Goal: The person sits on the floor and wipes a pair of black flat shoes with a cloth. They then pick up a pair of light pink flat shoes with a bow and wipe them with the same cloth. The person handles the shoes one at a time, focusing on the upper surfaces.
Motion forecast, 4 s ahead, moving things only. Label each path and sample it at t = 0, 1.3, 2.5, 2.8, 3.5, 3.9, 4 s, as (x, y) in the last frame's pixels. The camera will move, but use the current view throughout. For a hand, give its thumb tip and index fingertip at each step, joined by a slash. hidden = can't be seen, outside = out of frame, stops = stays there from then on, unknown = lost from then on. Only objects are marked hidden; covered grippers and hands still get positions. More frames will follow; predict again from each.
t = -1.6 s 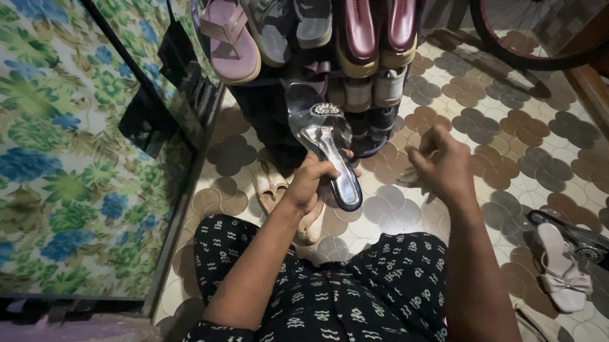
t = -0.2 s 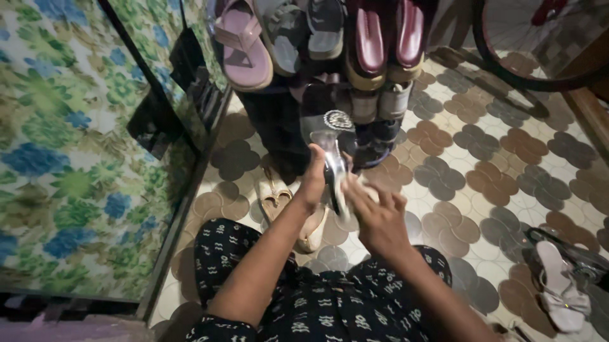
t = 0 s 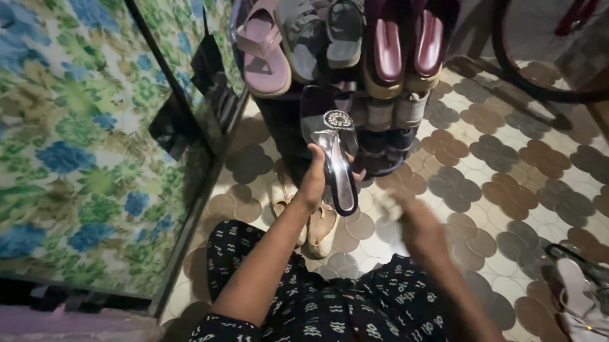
black sandal with clear strap and round jewel: (330, 147) (380, 171) (383, 163) (367, 171) (370, 186) (363, 172) (361, 166)
cream wiping cloth: (390, 204) (377, 125) (379, 168) (374, 182) (404, 171) (381, 169) (375, 167)
left hand: (308, 147)/(347, 157) (377, 213)/(381, 205) (390, 207)/(381, 202) (377, 202)/(373, 184) (380, 202)/(366, 173) (372, 189)/(351, 168) (370, 186)/(348, 166)
right hand: (397, 215)/(390, 193) (346, 181)/(375, 131) (375, 180)/(375, 161) (374, 184)/(374, 173) (400, 180)/(390, 166) (386, 190)/(383, 175) (375, 192)/(370, 176)

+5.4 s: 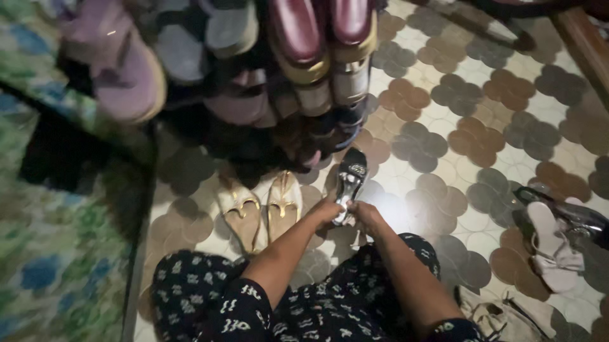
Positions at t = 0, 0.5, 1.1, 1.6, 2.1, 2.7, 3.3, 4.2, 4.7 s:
black sandal with clear strap and round jewel: (348, 183) (365, 162) (319, 177) stops
black sandal with clear strap and round jewel: (568, 212) (568, 212) (486, 161) (438, 152) (354, 179) (296, 165) (239, 189) (263, 187) (259, 191)
cream wiping cloth: (356, 217) (385, 203) (474, 190) (427, 171) (389, 178) (283, 189) (258, 194) (264, 174) (260, 186)
left hand: (345, 209)/(343, 192) (373, 201)/(372, 169) (408, 189)/(404, 179) (401, 183)/(397, 161) (339, 188)/(343, 182) (279, 176)/(306, 186) (229, 195)/(246, 180) (251, 197)/(263, 207) (250, 196)/(261, 203)
right hand: (346, 199)/(344, 207) (393, 183)/(394, 186) (481, 171)/(501, 166) (443, 151)/(439, 146) (369, 163)/(367, 157) (279, 208)/(297, 172) (258, 210)/(263, 199) (262, 204)/(259, 181) (268, 190)/(267, 188)

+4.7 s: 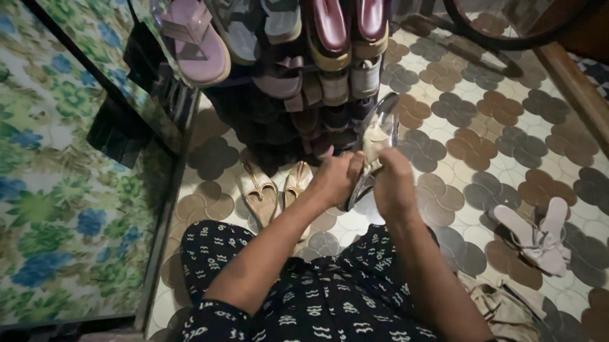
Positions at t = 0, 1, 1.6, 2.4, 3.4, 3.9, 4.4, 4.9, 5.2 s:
black sandal with clear strap and round jewel: (375, 147) (365, 142) (338, 152) (346, 165) (368, 119) (361, 90) (341, 102) (351, 131) (350, 129)
cream wiping cloth: (375, 144) (366, 147) (413, 120) (387, 124) (383, 112) (371, 111) (361, 140) (385, 59) (398, 79)
left hand: (360, 153)/(357, 168) (351, 160)/(351, 173) (314, 142)/(328, 170) (341, 145)/(340, 182) (352, 134)/(355, 147) (343, 113)/(347, 123) (327, 108)/(335, 127) (334, 117)/(358, 144) (330, 121)/(360, 141)
right hand: (384, 146)/(377, 149) (333, 153)/(364, 155) (421, 138)/(433, 124) (417, 156)/(420, 154) (373, 127)/(381, 83) (351, 152)/(364, 105) (356, 163)/(350, 132) (382, 89)/(372, 70) (386, 110)/(388, 86)

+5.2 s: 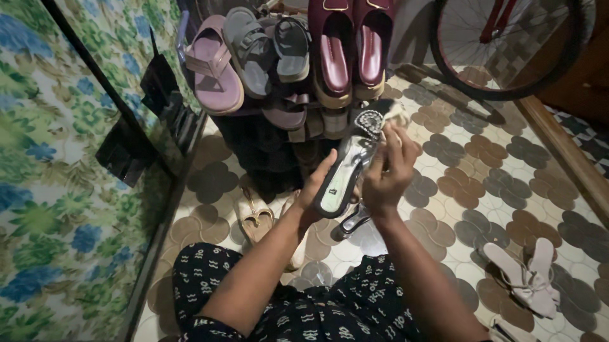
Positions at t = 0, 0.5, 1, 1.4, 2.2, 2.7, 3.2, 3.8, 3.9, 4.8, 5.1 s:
black sandal with clear strap and round jewel: (350, 160) (349, 161) (344, 143) (340, 141) (348, 141) (342, 130) (333, 134) (328, 138) (328, 135) (370, 171) (368, 165)
cream wiping cloth: (395, 119) (387, 128) (338, 177) (354, 174) (365, 216) (384, 170) (365, 169) (342, 222) (336, 226) (366, 185) (364, 176)
left hand: (332, 151)/(359, 171) (329, 155)/(351, 178) (325, 149)/(346, 162) (329, 141)/(347, 148) (337, 156)/(360, 146) (348, 157)/(343, 132) (344, 155)/(340, 126) (326, 157)/(335, 144) (320, 154)/(334, 141) (338, 176)/(357, 182) (337, 165)/(359, 179)
right hand: (384, 145)/(386, 124) (377, 156)/(375, 140) (348, 192)/(341, 185) (320, 221)/(343, 184) (375, 191)/(362, 182) (378, 201)/(380, 179) (362, 203)/(354, 186) (342, 216)/(358, 190) (346, 229)/(355, 197) (365, 229)/(340, 210) (365, 192)/(357, 172)

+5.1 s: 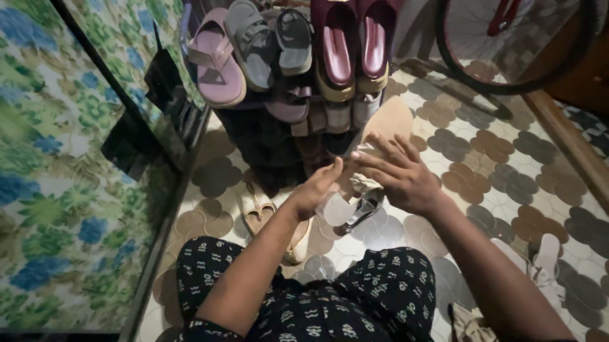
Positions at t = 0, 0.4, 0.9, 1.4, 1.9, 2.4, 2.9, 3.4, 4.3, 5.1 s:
black sandal with clear strap and round jewel: (368, 160) (362, 165) (362, 175) (353, 146) (367, 146) (368, 165) (376, 174) (368, 166) (358, 162) (345, 174)
cream wiping cloth: (364, 171) (351, 179) (368, 156) (375, 181) (388, 160) (458, 115) (447, 143) (395, 139) (354, 197) (346, 205)
left hand: (337, 160)/(360, 174) (321, 166)/(351, 176) (338, 185)/(345, 175) (343, 168)/(350, 156) (356, 178)/(363, 157) (338, 198)/(367, 176) (333, 199)/(345, 196) (338, 187)/(350, 184) (337, 187)/(347, 153) (340, 176)/(311, 139)
right hand: (365, 187)/(358, 167) (357, 201)/(345, 187) (366, 162)/(356, 142) (375, 185)/(375, 167) (385, 162)/(392, 156) (453, 124)/(459, 120) (464, 144)/(459, 122) (411, 150)/(406, 142) (352, 181)/(373, 166) (357, 179)/(374, 156)

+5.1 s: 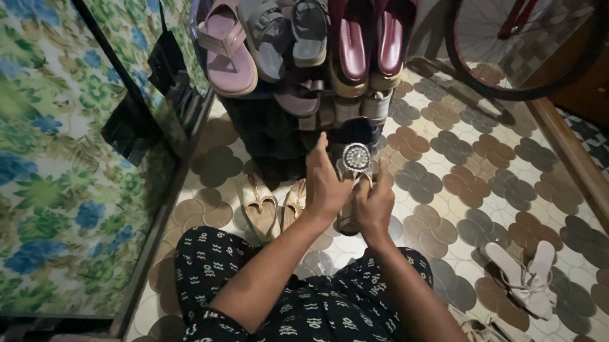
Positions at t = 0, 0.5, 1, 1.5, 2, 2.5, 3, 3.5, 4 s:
black sandal with clear strap and round jewel: (354, 173) (351, 170) (353, 172) (366, 167) (365, 169) (351, 171) (337, 182) (347, 158) (337, 162)
cream wiping cloth: (352, 204) (345, 199) (350, 202) (364, 199) (371, 196) (396, 192) (382, 197) (373, 184) (381, 202)
left hand: (348, 175)/(322, 135) (333, 155)/(328, 141) (330, 164)/(332, 137) (359, 182)/(346, 130) (366, 160)/(357, 140) (360, 164)/(345, 138) (335, 158)/(337, 150) (345, 165)/(342, 167) (320, 153)/(338, 148)
right hand: (365, 178)/(384, 156) (355, 176)/(379, 150) (362, 183)/(373, 146) (380, 175)/(377, 146) (381, 177)/(417, 141) (370, 183)/(366, 156) (366, 183)/(351, 176) (363, 169)/(358, 160) (373, 193)/(375, 157)

